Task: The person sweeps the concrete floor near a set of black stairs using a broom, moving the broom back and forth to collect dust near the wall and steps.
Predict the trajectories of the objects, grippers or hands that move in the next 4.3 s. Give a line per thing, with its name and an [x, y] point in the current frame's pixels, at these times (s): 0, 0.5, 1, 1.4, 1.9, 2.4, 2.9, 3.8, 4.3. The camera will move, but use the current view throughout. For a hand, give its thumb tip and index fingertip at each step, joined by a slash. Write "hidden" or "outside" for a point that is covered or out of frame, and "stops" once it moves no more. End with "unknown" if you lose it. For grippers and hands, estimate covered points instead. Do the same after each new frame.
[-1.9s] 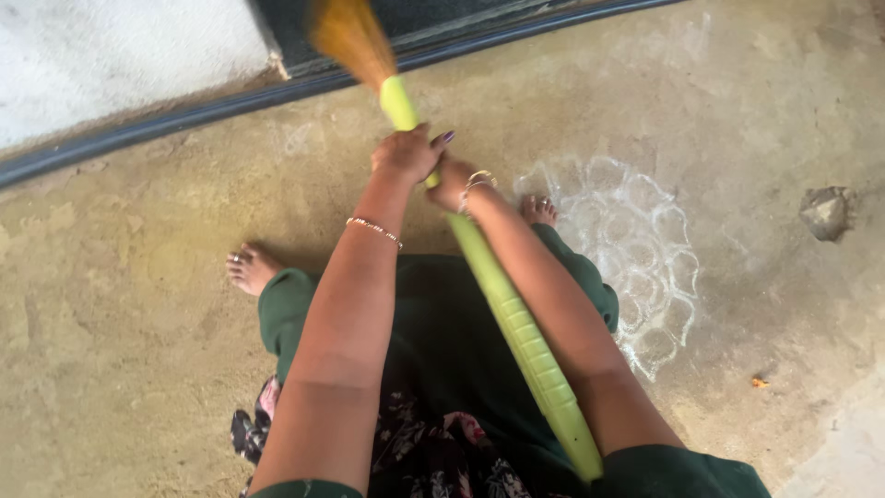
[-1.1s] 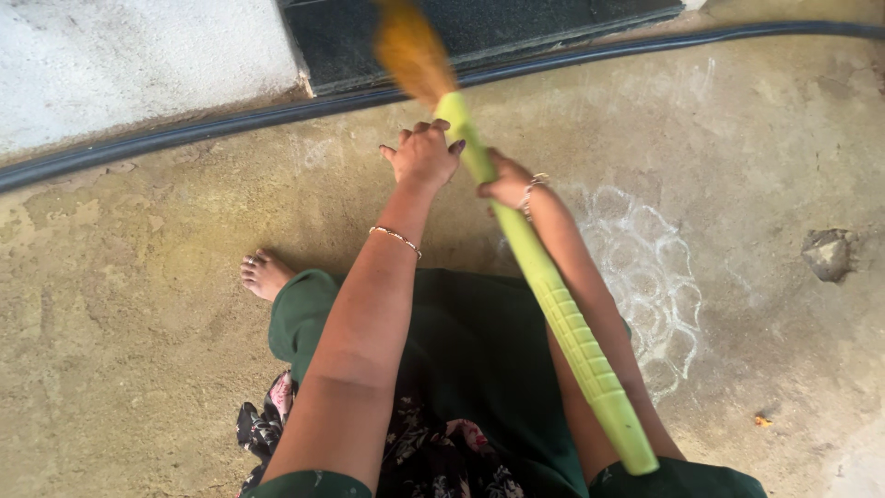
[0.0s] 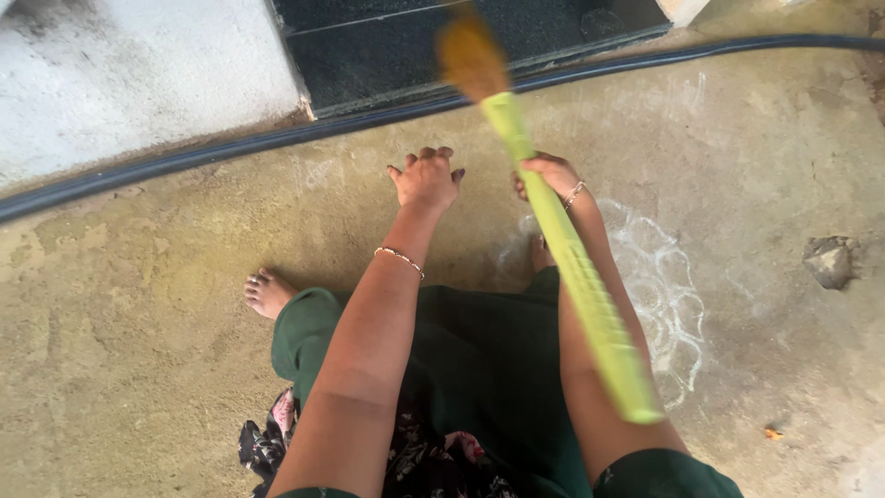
grass broom with lime green handle: [545, 210] [496, 182] [466, 172] [484, 160] [470, 169] [510, 171] [539, 177] [457, 242] [469, 242]
left hand: [460, 174]/[446, 155] [462, 178]/[449, 158] [452, 181]/[448, 164] [455, 185]/[450, 166] [455, 194]/[448, 170] [464, 185]/[447, 166] [459, 180]/[444, 159] [414, 175]/[412, 165] [429, 190]/[437, 170]
right hand: [517, 166]/[515, 162] [488, 126]/[484, 122] [469, 122]/[469, 116] [495, 115]/[502, 102] [494, 125]/[503, 119] [509, 123]/[500, 131] [540, 129]/[541, 122] [427, 222]/[415, 189] [442, 212]/[448, 171]

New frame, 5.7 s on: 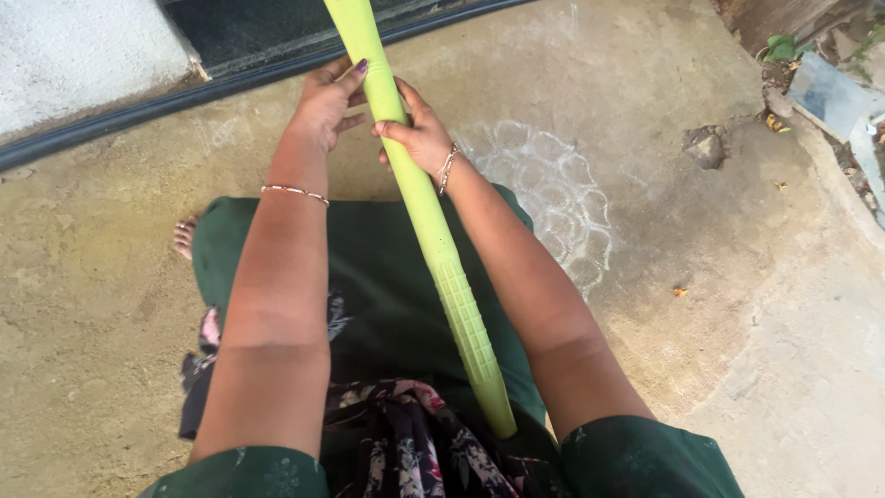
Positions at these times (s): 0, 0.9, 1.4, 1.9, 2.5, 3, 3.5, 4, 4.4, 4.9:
grass broom with lime green handle: [402, 160] [387, 185] [371, 196] [360, 212] [389, 179] [359, 178] [357, 183] [436, 162] [366, 171] [423, 140]
left hand: [365, 66]/[362, 58] [363, 127]/[346, 122] [339, 139]/[302, 137] [328, 162]/[291, 155] [333, 149]/[305, 126] [305, 127]/[307, 113] [313, 121]/[312, 111] [320, 127]/[330, 118] [335, 138]/[331, 122] [335, 143]/[336, 114]
right hand: [380, 130]/[391, 79] [366, 174]/[371, 126] [342, 182]/[340, 140] [327, 195]/[323, 148] [363, 173]/[351, 131] [326, 177]/[317, 124] [324, 164]/[317, 139] [408, 136]/[414, 123] [335, 159]/[329, 129] [409, 110]/[423, 90]

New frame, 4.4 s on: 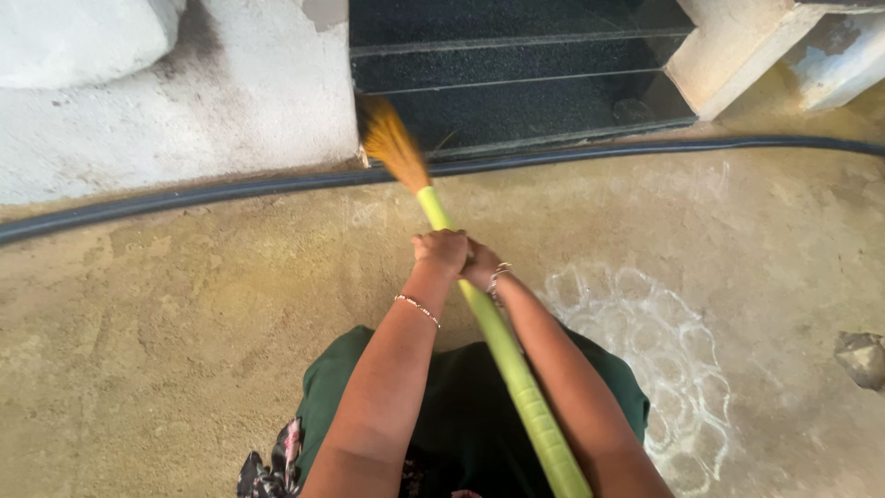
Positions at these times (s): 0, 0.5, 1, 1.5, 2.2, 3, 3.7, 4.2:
grass broom with lime green handle: [474, 295] [537, 277] [457, 316] [539, 310] [455, 325] [565, 310] [461, 320] [473, 298]
left hand: [458, 261]/[458, 244] [456, 266]/[466, 239] [449, 277]/[443, 262] [466, 265]/[474, 257] [436, 270]/[431, 249] [481, 271]/[495, 239] [423, 280]/[423, 259] [443, 280]/[446, 257]
right hand: [450, 274]/[453, 245] [532, 247]/[550, 231] [446, 311]/[451, 269] [524, 284]/[529, 280] [441, 308]/[436, 286] [546, 275]/[554, 259] [438, 301]/[439, 274] [449, 276]/[456, 246]

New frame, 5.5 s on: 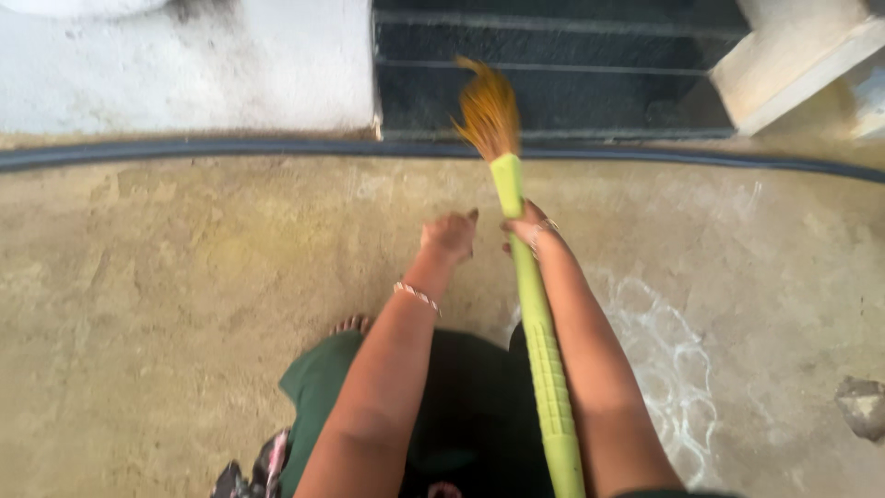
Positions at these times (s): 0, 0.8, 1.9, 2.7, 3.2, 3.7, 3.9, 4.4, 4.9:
grass broom with lime green handle: [526, 263] [460, 274] [473, 259] [486, 272] [507, 272] [560, 278] [527, 269] [488, 272] [579, 280]
left hand: [467, 231]/[473, 212] [446, 250]/[446, 201] [431, 233]/[441, 217] [435, 228]/[442, 180] [443, 250]/[451, 198] [442, 249]/[453, 202] [422, 229]/[439, 201] [415, 225]/[428, 188] [421, 236]/[433, 196]
right hand: [504, 228]/[507, 205] [442, 240]/[450, 210] [452, 233]/[455, 216] [462, 240]/[471, 211] [489, 239]/[499, 220] [562, 235]/[567, 234] [510, 231]/[517, 209] [464, 243]/[469, 213] [579, 246]/[586, 245]

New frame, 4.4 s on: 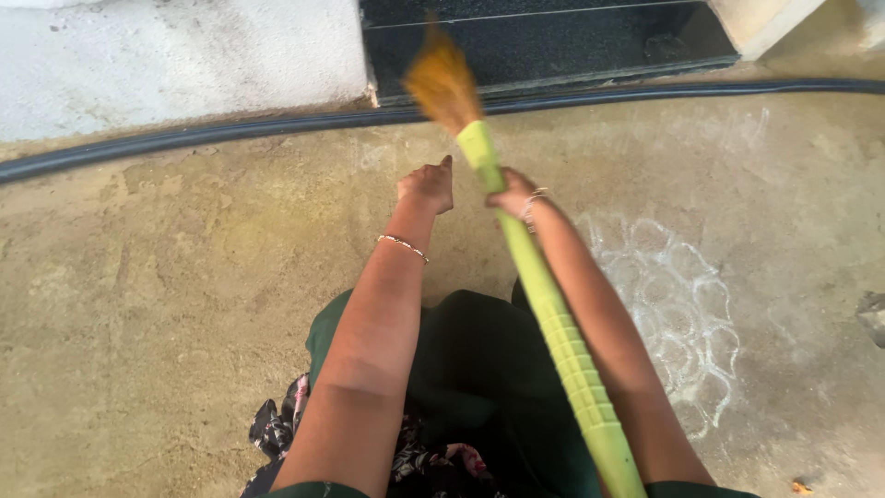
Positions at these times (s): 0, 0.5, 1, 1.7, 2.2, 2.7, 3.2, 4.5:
grass broom with lime green handle: [514, 232] [607, 233] [504, 236] [599, 232] [543, 228] [497, 232] [565, 239] [472, 248]
left hand: [437, 191]/[446, 152] [444, 202]/[452, 160] [435, 189]/[443, 164] [448, 206]/[449, 170] [452, 205]/[459, 161] [449, 218]/[451, 186] [452, 209]/[453, 181] [449, 199]/[449, 186]
right hand: [488, 204]/[490, 174] [605, 198]/[611, 197] [475, 207]/[484, 160] [591, 191]/[593, 194] [521, 192]/[524, 173] [474, 204]/[473, 184] [546, 202]/[568, 160] [462, 235]/[457, 196]

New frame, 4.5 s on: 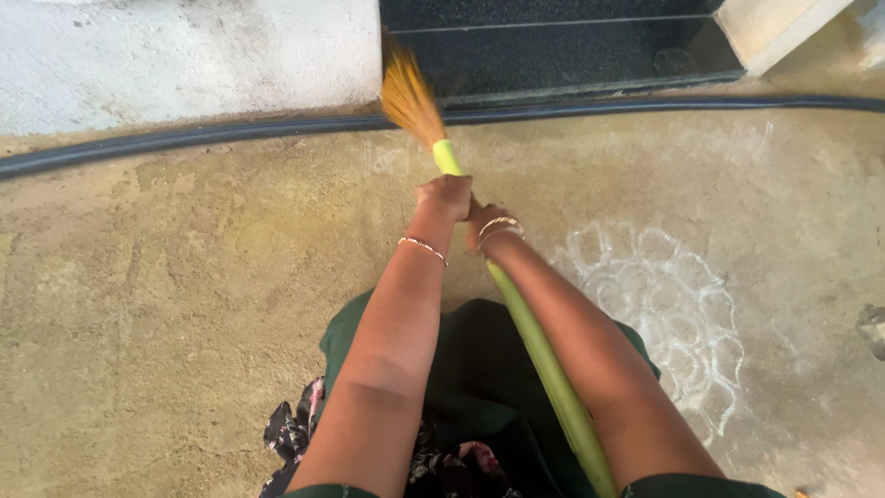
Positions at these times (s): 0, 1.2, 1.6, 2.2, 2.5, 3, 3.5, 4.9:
grass broom with lime green handle: [485, 252] [544, 217] [588, 215] [540, 212] [587, 213] [609, 223] [485, 237] [538, 234]
left hand: [464, 202]/[465, 190] [460, 204]/[468, 187] [456, 206]/[466, 189] [454, 201]/[470, 168] [455, 203]/[468, 178] [458, 202]/[472, 178] [454, 207]/[450, 195] [454, 199]/[466, 186]
right hand: [476, 239]/[472, 200] [516, 179]/[508, 161] [592, 174]/[590, 178] [510, 176]/[511, 152] [563, 174]/[557, 169] [600, 181]/[606, 170] [467, 223]/[471, 185] [520, 200]/[530, 197]

